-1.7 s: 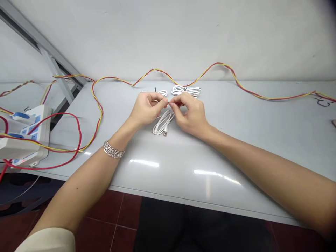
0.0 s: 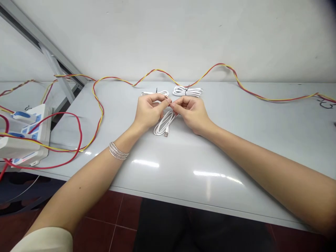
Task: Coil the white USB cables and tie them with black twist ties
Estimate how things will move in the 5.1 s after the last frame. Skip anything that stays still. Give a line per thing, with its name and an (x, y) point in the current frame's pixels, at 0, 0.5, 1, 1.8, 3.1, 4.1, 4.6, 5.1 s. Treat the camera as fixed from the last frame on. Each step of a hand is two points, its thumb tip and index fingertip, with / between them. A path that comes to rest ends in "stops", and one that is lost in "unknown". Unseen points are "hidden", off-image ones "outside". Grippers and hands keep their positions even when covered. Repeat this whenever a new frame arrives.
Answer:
left hand: (173, 99)/(168, 105) (171, 102)/(168, 104) (174, 99)/(168, 105) (172, 102)/(168, 104) (172, 98)/(167, 105) (171, 101)/(167, 104) (170, 92)/(167, 102) (176, 97)/(169, 100)

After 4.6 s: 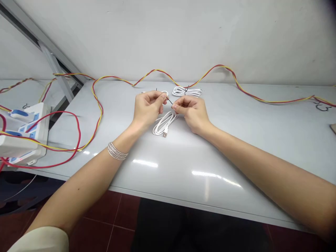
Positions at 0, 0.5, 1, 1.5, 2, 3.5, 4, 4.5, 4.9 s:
left hand: (170, 93)/(167, 102) (176, 98)/(169, 101) (171, 100)/(168, 102) (172, 94)/(172, 97) (174, 103)/(170, 99) (171, 101)/(168, 98) (176, 101)/(169, 104) (173, 101)/(169, 102) (171, 103)/(169, 102)

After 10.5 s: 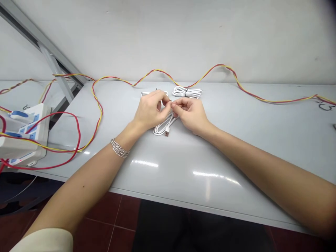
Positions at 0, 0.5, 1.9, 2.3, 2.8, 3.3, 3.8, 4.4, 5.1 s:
left hand: (168, 104)/(165, 107) (172, 103)/(168, 105) (172, 100)/(165, 100) (173, 102)/(166, 102) (174, 103)/(164, 103) (173, 102)/(167, 102) (174, 101)/(167, 102) (175, 101)/(167, 102) (180, 107)/(175, 106)
right hand: (170, 106)/(170, 110) (170, 106)/(170, 110) (169, 107)/(174, 111) (168, 105)/(172, 109) (167, 106)/(172, 108) (169, 105)/(174, 110) (169, 106)/(175, 112) (168, 101)/(175, 105) (171, 97)/(175, 102)

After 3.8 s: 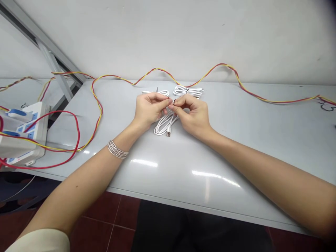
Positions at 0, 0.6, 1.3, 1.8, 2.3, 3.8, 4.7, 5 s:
coiled white USB cable: (166, 121) (166, 121) (166, 121) (166, 121) (166, 122) (169, 131) (170, 136) (170, 139)
black twist tie: (174, 102) (173, 98) (177, 99) (175, 95) (177, 98) (173, 108) (172, 112) (174, 115)
left hand: (175, 101)/(168, 101) (176, 100)/(168, 102) (182, 106)/(176, 106) (179, 101)/(173, 102) (178, 98)/(175, 104) (176, 116)/(170, 119) (177, 121)/(169, 123) (176, 125)/(169, 125)
right hand: (169, 105)/(176, 111) (169, 101)/(176, 104) (172, 96)/(176, 102) (176, 95)/(177, 98) (176, 95)/(178, 98) (177, 109)/(176, 108) (176, 111)/(175, 116) (178, 111)/(177, 116)

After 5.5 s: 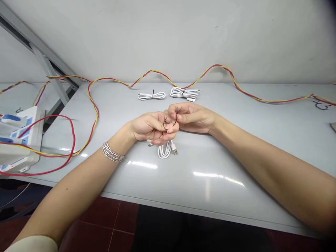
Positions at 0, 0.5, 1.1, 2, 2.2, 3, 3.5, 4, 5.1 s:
black twist tie: (171, 121) (169, 114) (172, 108) (173, 108) (172, 110) (169, 110) (168, 108) stops
left hand: (175, 132)/(166, 131) (178, 120)/(168, 124) (173, 113)/(169, 113) (171, 115)/(171, 111) (168, 116)/(170, 113) (176, 111)/(172, 108) (177, 109)/(171, 109) (171, 110)/(169, 108) (178, 108)/(169, 107)
right hand: (176, 119)/(174, 119) (171, 108)/(173, 115) (169, 105)/(177, 109) (171, 105)/(179, 109) (171, 107)/(182, 109) (171, 103)/(175, 105) (169, 103)/(174, 106) (166, 101)/(174, 105) (166, 101)/(176, 106)

